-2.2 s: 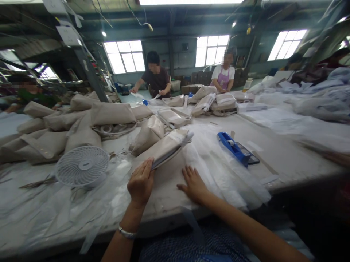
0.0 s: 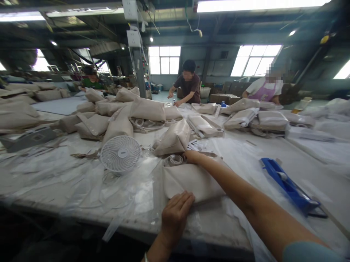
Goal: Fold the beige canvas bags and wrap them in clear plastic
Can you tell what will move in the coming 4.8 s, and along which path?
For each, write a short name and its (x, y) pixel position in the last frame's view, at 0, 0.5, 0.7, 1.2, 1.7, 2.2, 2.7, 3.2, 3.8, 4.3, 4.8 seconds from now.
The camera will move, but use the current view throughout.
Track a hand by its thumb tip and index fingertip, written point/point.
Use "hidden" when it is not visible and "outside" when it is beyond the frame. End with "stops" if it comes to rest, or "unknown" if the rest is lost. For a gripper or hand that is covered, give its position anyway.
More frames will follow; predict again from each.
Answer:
beige canvas bag with white bands: (192, 182) (202, 186) (205, 189) (208, 186) (210, 188) (210, 189) (208, 186) stops
translucent white wrapping strip: hidden (181, 159) (181, 161) (189, 185) (192, 195) (191, 191) (188, 188) (189, 189) (192, 208) (192, 204) (190, 193)
left hand: (188, 202)/(194, 197) (195, 213)/(202, 207) (196, 215)/(203, 208) (194, 217)/(200, 211) (194, 218)/(191, 206) (189, 215)/(197, 206) (195, 226)/(196, 206) (192, 219)/(198, 209) (191, 216)/(197, 208) (190, 216)/(196, 208) (190, 215)/(192, 207)
right hand: (186, 162)/(183, 160) (180, 154)/(179, 153) (177, 152)/(175, 151) (197, 190)/(190, 189) (205, 218)/(198, 220) (212, 261)/(207, 247) (198, 213)/(191, 208) outside/(203, 253) outside/(198, 260) (215, 254)/(203, 250) (188, 193)/(188, 193)

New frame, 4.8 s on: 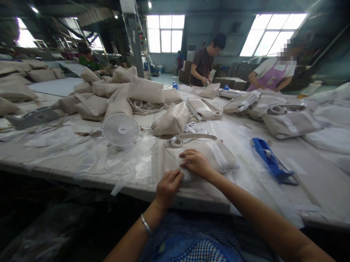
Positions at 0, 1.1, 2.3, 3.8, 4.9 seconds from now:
beige canvas bag with white bands: (199, 158) (196, 158) (194, 158) (192, 161) (195, 156)
right hand: (181, 164)/(181, 164) (273, 157)/(273, 162) (294, 187)/(280, 182) (179, 156)/(178, 149) (283, 159)/(280, 167)

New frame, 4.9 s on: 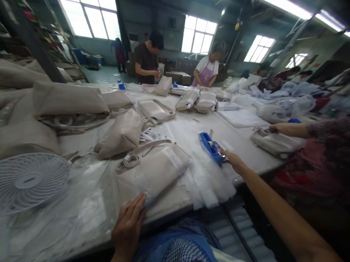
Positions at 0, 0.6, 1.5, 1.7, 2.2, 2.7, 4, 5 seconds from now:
beige canvas bag with white bands: (153, 173) (154, 172) (156, 169) (156, 173) (156, 174) (158, 171) (174, 175) (217, 121)
left hand: (143, 206)/(144, 194) (143, 206)/(145, 194) (142, 208)/(145, 195) (141, 208)/(145, 195) (140, 208)/(144, 195) (130, 208)/(134, 199) (169, 189)/(162, 172) (143, 170)/(146, 159)
right hand: (219, 149)/(218, 154) (223, 159)/(223, 162) (145, 191)/(150, 189) (139, 184)/(143, 180) (137, 180)/(138, 167) (162, 179)/(170, 193) (174, 207)/(168, 192) (217, 134)/(212, 133)

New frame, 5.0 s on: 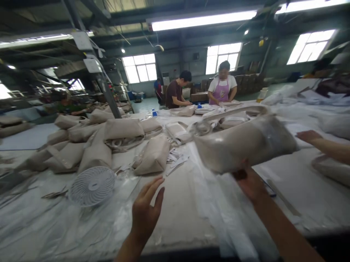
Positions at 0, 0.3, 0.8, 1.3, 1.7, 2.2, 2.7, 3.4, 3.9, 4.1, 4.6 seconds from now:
beige canvas bag with white bands: (243, 142) (254, 143) stops
beige canvas bag with coiled strap: (153, 156) (153, 153) (161, 159) (172, 194) (172, 198) (171, 192) (171, 193) (175, 196) (175, 194) (175, 192) (172, 192)
left hand: (162, 188)/(164, 178) (161, 159)/(155, 151) (147, 160)/(152, 155) (159, 220)/(163, 186) (153, 212)/(168, 195) (154, 214)/(168, 198) (158, 215)/(171, 202) (144, 221)/(155, 201) (165, 211)/(164, 193) (169, 209)/(169, 193) (165, 208)/(166, 193)
right hand: (241, 158)/(236, 157) (205, 176)/(201, 174) (190, 189)/(186, 182) (185, 208)/(171, 183) (184, 201)/(172, 192) (194, 200)/(182, 193) (197, 201)/(187, 196) (171, 209)/(164, 195) (173, 208)/(164, 198) (179, 216)/(173, 213) (178, 201)/(172, 201)

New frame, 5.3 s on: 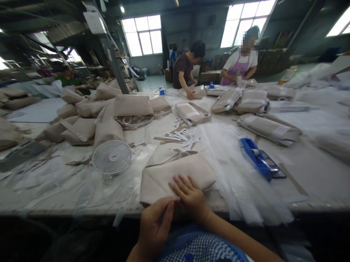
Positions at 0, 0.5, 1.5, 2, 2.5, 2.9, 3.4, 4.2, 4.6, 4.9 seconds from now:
beige canvas bag with coiled strap: (177, 178) (178, 180) (177, 173) (177, 171) (175, 163) (176, 173) (175, 167) (176, 169) stops
left hand: (172, 206)/(179, 198) (170, 201)/(175, 190) (171, 158)/(170, 150) (160, 157)/(163, 152) (170, 170)/(169, 157) (174, 179)/(173, 166) (164, 188)/(175, 172) (175, 183)/(176, 170) (175, 172)/(170, 161) (175, 173)/(170, 161)
right hand: (181, 192)/(170, 184) (188, 183)/(180, 182) (177, 153)/(182, 153) (178, 154)/(183, 155) (182, 160)/(178, 150) (187, 182)/(179, 167) (196, 173)/(181, 169) (178, 176)/(174, 163) (179, 174)/(174, 162) (187, 182)/(183, 181)

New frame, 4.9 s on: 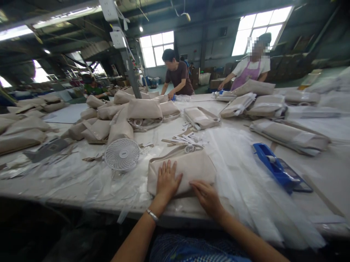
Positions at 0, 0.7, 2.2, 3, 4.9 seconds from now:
beige canvas bag with coiled strap: (182, 172) (188, 166) (186, 168) (185, 175) (182, 174)
left hand: (180, 174)/(175, 162) (180, 172)/(175, 161) (142, 180)/(139, 170) (180, 197)/(182, 181) (188, 198)/(198, 187)
right hand: (192, 184)/(188, 183) (190, 173)/(189, 169) (196, 182)/(184, 167) (205, 198)/(192, 186) outside

